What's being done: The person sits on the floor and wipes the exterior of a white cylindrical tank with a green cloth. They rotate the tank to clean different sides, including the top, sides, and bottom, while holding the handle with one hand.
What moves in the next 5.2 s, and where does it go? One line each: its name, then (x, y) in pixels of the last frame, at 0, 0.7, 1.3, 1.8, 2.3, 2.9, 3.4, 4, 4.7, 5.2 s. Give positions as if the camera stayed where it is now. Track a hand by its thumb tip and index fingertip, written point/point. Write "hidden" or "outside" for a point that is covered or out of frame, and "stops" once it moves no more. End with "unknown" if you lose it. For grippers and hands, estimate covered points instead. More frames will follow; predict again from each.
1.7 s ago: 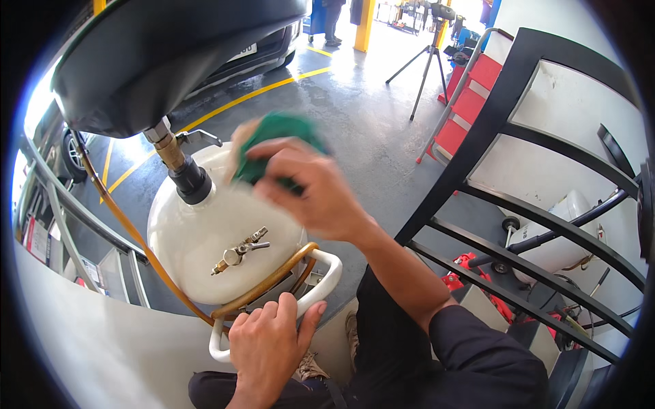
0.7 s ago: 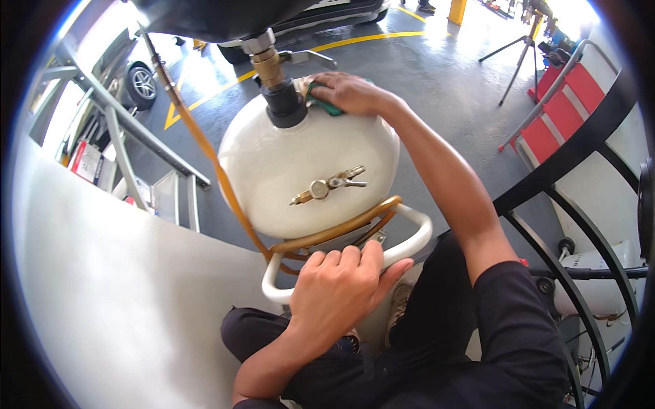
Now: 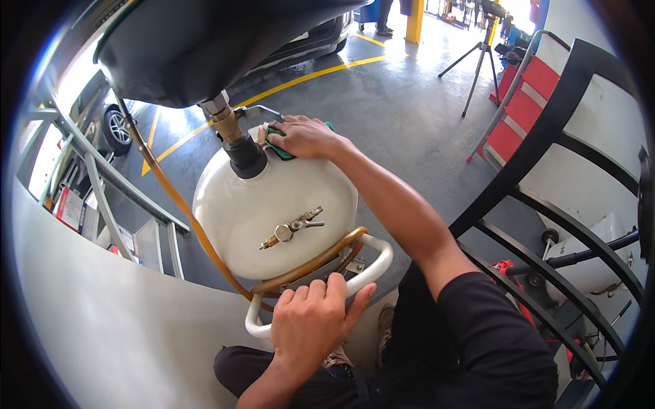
white cylindrical wheeled tank: (276, 204) (271, 214) (270, 217) (263, 219) (259, 226) (255, 230) (254, 233) (258, 232) (264, 227) (268, 223)
green and beige cloth: (287, 141) (320, 183) (322, 180) (299, 225) (306, 176) (280, 201) (280, 189) (328, 163) (312, 207) (345, 170)
left hand: (366, 287)/(330, 303) (366, 282)/(330, 296) (365, 274)/(328, 285) (373, 274)/(336, 281) (374, 273)/(339, 278) (377, 275)/(341, 280) (376, 280)/(338, 279) (376, 282)/(338, 290) (369, 286)/(330, 291) (372, 282)/(332, 288)
right hand: (270, 139)/(272, 126) (313, 184)/(307, 157) (315, 184)/(304, 164) (287, 220)/(277, 194) (289, 167)/(284, 167) (261, 209)/(266, 199) (263, 182)/(264, 179) (327, 140)/(308, 136) (310, 211)/(299, 192) (333, 177)/(330, 157)

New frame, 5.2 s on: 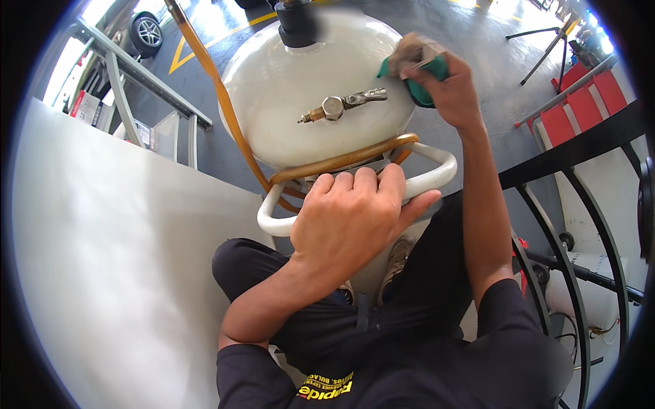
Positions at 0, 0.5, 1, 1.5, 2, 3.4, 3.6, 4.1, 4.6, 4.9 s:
white cylindrical wheeled tank: (317, 97) (316, 99) (315, 100) (326, 97) (314, 97) (367, 72) (372, 70) (366, 73) stops
green and beige cloth: (416, 70) (378, 79) (402, 89) (453, 81) (435, 141) (490, 23) (491, 21) (475, 61) (342, 119) (344, 124)
left hand: (422, 198)/(376, 192) (421, 199)/(372, 193) (419, 199)/(373, 194) (409, 178)/(386, 186) (349, 212)/(321, 200) (250, 109)/(258, 104) (228, 109)/(240, 105) (246, 98)/(254, 96) (287, 128)/(284, 132) (320, 126)/(325, 132)
right hand: (402, 71)/(401, 52) (368, 77)/(361, 71) (388, 87)/(388, 71) (464, 91)/(432, 87) (440, 139)/(430, 128) (489, 31)/(499, 29) (489, 31)/(499, 34) (457, 55)/(487, 45) (343, 130)/(328, 111) (339, 134)/(329, 114)

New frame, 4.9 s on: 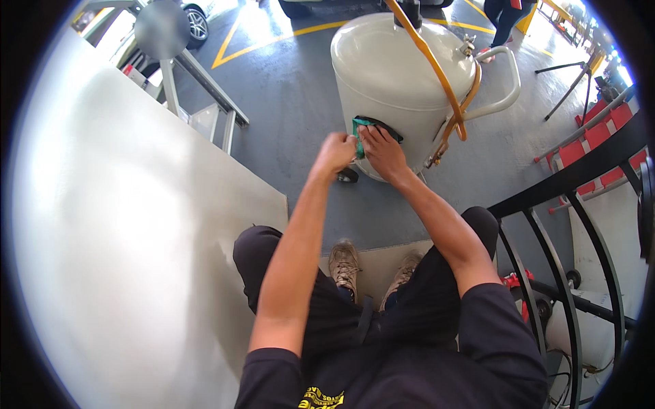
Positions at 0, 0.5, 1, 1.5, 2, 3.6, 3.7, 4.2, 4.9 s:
white cylindrical wheeled tank: (399, 94) (399, 94) (405, 94) (405, 97) (403, 112) (415, 117) (416, 117) (410, 112) (412, 112)
green and beige cloth: (372, 134) (346, 103) (352, 133) (376, 122) (366, 184) (367, 173) (369, 171) (391, 132) (382, 142)
left hand: (351, 133)/(354, 139) (351, 104)/(348, 108) (370, 133)/(352, 129) (408, 132)/(380, 115) (360, 180)/(365, 181) (358, 171)/(362, 172) (362, 170)/(362, 171) (405, 134)/(377, 128) (392, 145)/(369, 139)
right hand: (367, 143)/(361, 124) (453, 87)/(451, 74) (510, 89)/(507, 90) (517, 97)/(515, 96) (524, 95)/(521, 93) unknown

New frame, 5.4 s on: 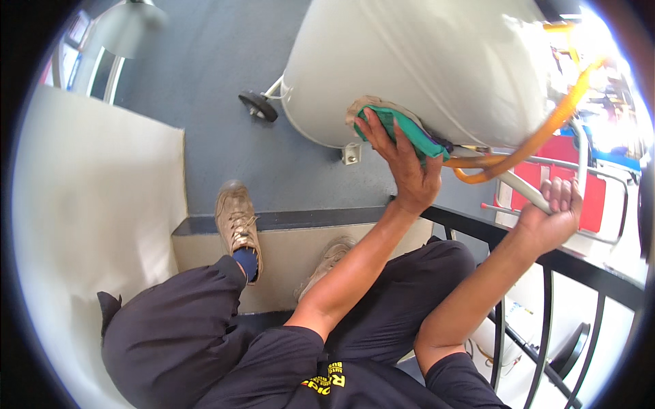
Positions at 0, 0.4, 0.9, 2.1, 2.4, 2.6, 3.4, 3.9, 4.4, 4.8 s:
white cylindrical wheeled tank: (414, 66) (447, 54) (507, 100) (453, 71) (470, 73) (511, 103) (522, 257) (522, 257) (477, 103) (346, 16)
green and beige cloth: (397, 127) (448, 94) (399, 110) (304, 44) (449, 18) outside hidden (519, 69) outside outside
left hand: (423, 142)/(376, 112) (461, 133)/(456, 93) (404, 127)/(436, 124) (320, 40)/(297, 16) (468, 47)/(477, 10) outside unknown
right hand: (574, 182)/(572, 191) (567, 178)/(567, 175) (561, 178)/(562, 176) (566, 166)/(564, 163) (563, 168)/(561, 163) (549, 196)/(544, 193) unknown

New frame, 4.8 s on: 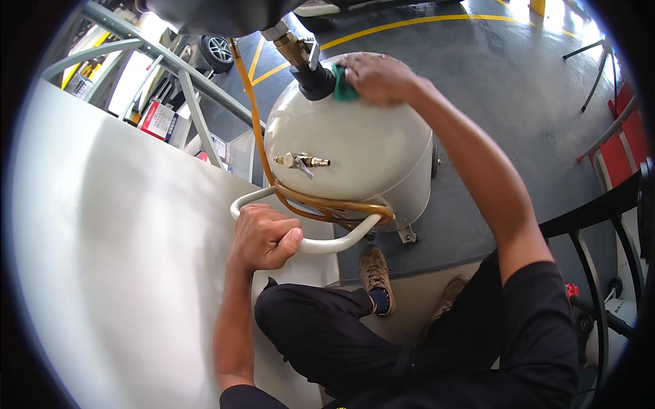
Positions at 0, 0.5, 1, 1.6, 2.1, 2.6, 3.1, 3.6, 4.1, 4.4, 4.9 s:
white cylindrical wheeled tank: (353, 143) (357, 137) (376, 134) (380, 127) (379, 125) (375, 125) (367, 125) (365, 132) (373, 136) (360, 152) (362, 154)
green and beige cloth: (354, 82) (370, 81) (425, 113) (408, 144) (412, 129) (419, 114) (402, 90) (417, 97) (426, 101) (380, 92) (373, 88)
left hand: (303, 227)/(286, 236) (274, 168)/(258, 184) (294, 137)/(278, 160) (305, 126)/(292, 148) (308, 128)/(294, 149) (319, 130)/(304, 154) (327, 140)/(306, 160) (346, 155)/(326, 179) (335, 214)/(320, 227) (291, 236)/(282, 247) (294, 230)/(283, 242)
right hand: (357, 77)/(352, 63) (364, 81)/(357, 60) (426, 111)/(436, 91) (397, 150)/(429, 124) (389, 138)/(429, 103) (398, 117)/(420, 85) (370, 107)/(371, 73) (380, 109)/(388, 67) (397, 104)/(406, 66) (365, 82)/(361, 65) (344, 73)/(335, 68)

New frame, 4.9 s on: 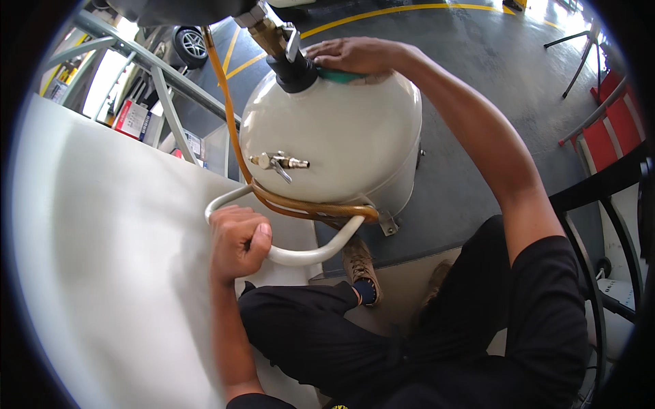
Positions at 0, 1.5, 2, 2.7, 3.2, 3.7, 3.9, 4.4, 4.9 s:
green and beige cloth: (344, 74) (368, 81) (329, 58) (339, 89) (339, 60) (344, 62) (320, 59) (371, 59) (394, 74)
left hand: (265, 226)/(256, 240) (310, 199)/(304, 214) (311, 197)/(304, 212) (313, 200)/(304, 221) (316, 198)/(305, 219) (318, 197)/(305, 218) (314, 196)/(303, 217) (319, 195)/(307, 212) (317, 188)/(302, 213)
right hand: (314, 59)/(304, 55) (349, 67)/(347, 50) (321, 44)/(316, 39) (332, 86)/(331, 67) (333, 61)/(325, 42) (325, 78)/(315, 65) (289, 84)/(291, 71) (354, 48)/(362, 38) (384, 78)/(382, 52)

